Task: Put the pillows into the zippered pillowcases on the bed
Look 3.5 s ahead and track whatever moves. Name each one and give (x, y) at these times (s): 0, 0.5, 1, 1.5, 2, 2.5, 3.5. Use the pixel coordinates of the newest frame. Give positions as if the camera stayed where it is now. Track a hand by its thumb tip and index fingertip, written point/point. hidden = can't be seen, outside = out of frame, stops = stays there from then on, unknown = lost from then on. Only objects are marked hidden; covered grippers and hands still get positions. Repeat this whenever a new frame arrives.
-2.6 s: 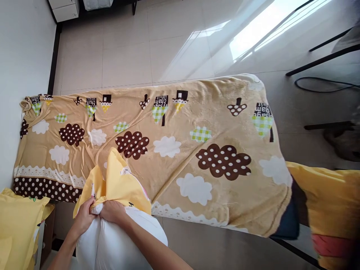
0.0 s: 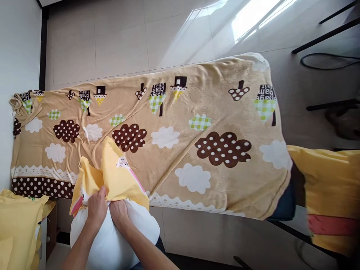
white pillow: (112, 234) (117, 229) (110, 219) (106, 223) (99, 218) (98, 220) (87, 203)
yellow rabbit-print pillowcase: (111, 178) (112, 179) (107, 170) (105, 173) (102, 169) (101, 170) (96, 161)
left hand: (100, 197)/(105, 195) (100, 195)/(102, 193) (96, 190)/(98, 188) (92, 185)/(95, 182) (89, 183)/(93, 175) (91, 179)/(97, 175) (90, 174)/(94, 175)
right hand: (111, 201)/(107, 200) (114, 241)/(106, 220) (95, 204)/(91, 193) (109, 217)/(109, 198) (96, 200)/(97, 189) (104, 219)/(103, 201) (95, 203)/(97, 187)

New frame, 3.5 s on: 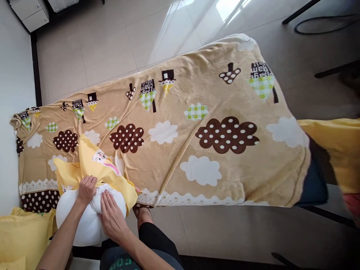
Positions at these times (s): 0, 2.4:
white pillow: (90, 214) (93, 163)
yellow rabbit-print pillowcase: (94, 170) (98, 181)
left hand: (91, 183)/(95, 184) (83, 166)/(80, 160)
right hand: (98, 213)/(98, 197) (82, 171)/(80, 161)

